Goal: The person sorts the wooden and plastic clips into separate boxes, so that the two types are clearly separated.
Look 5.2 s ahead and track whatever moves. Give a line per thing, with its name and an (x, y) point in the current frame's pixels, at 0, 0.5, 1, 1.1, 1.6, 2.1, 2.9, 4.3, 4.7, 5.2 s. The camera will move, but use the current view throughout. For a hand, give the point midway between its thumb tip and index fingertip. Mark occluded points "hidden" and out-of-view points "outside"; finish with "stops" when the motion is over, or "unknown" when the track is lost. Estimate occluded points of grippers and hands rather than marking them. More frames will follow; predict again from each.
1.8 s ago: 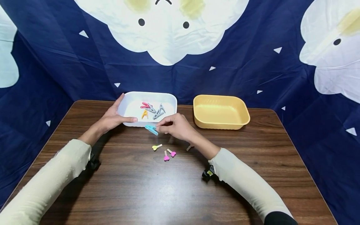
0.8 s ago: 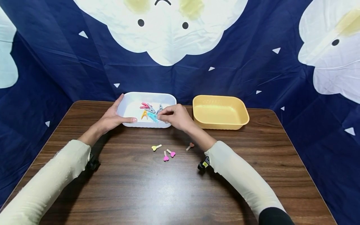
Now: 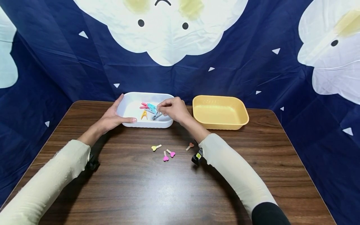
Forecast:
light blue plastic clothespin: (152, 108) (152, 102) (152, 100) (152, 100) (157, 111) stops
left hand: (122, 106) (122, 106) (122, 106) (122, 106) (122, 106) (122, 106) (123, 106) (119, 103) (115, 105) (112, 110)
right hand: (152, 109) (152, 104) (151, 102) (151, 102) (151, 105) (150, 109) (151, 113) (164, 124) (168, 124) (174, 125)

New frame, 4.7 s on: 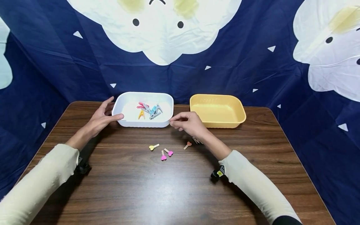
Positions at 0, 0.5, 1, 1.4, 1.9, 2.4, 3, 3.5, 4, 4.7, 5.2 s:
left hand: (112, 105) (109, 110) (107, 116) (108, 123) (111, 128) (115, 131) (124, 137) (131, 137) (135, 141) (141, 142) (145, 145)
right hand: (165, 123) (171, 124) (179, 124) (185, 126) (194, 127) (204, 128) (215, 127) (223, 125) (229, 122) (236, 119) (237, 117)

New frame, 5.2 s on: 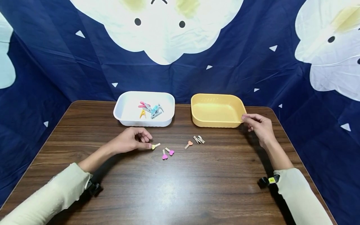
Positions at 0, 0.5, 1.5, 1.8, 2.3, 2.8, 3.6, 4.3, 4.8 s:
left hand: (146, 144) (149, 147) (149, 148) (150, 148) (149, 148) (150, 150) (149, 149) (151, 148) (154, 148)
right hand: (238, 116) (239, 113) (236, 107) (233, 106) stops

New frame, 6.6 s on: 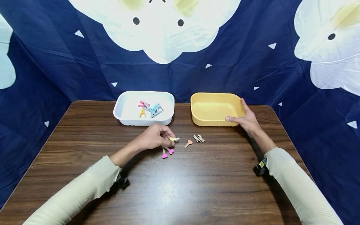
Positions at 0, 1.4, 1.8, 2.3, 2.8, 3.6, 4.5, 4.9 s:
wooden clip with yellow heart: (174, 139) (181, 134) (186, 131) (187, 127) (189, 123) (192, 118) (197, 113) (201, 110)
left hand: (168, 143) (177, 138) (181, 135) (183, 130) (185, 126) (188, 121) (194, 115) (198, 112)

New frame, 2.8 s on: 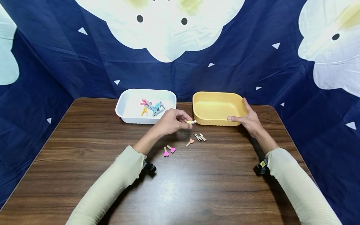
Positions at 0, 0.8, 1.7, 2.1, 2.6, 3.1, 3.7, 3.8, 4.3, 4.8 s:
wooden clip with yellow heart: (191, 122) (194, 117) (199, 112) (204, 109) (207, 106) (212, 103) (219, 101) (219, 101) (218, 102) (214, 117)
left hand: (187, 125) (190, 120) (196, 114) (200, 111) (203, 107) (209, 105) (217, 103) stops

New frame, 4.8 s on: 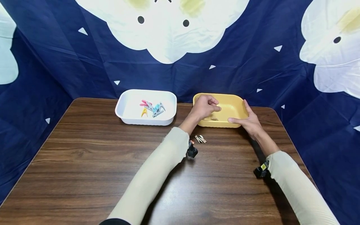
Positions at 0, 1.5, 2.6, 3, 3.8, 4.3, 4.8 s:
left hand: (215, 107) (214, 114) (207, 120) (203, 124) (198, 131) (192, 134) (187, 135)

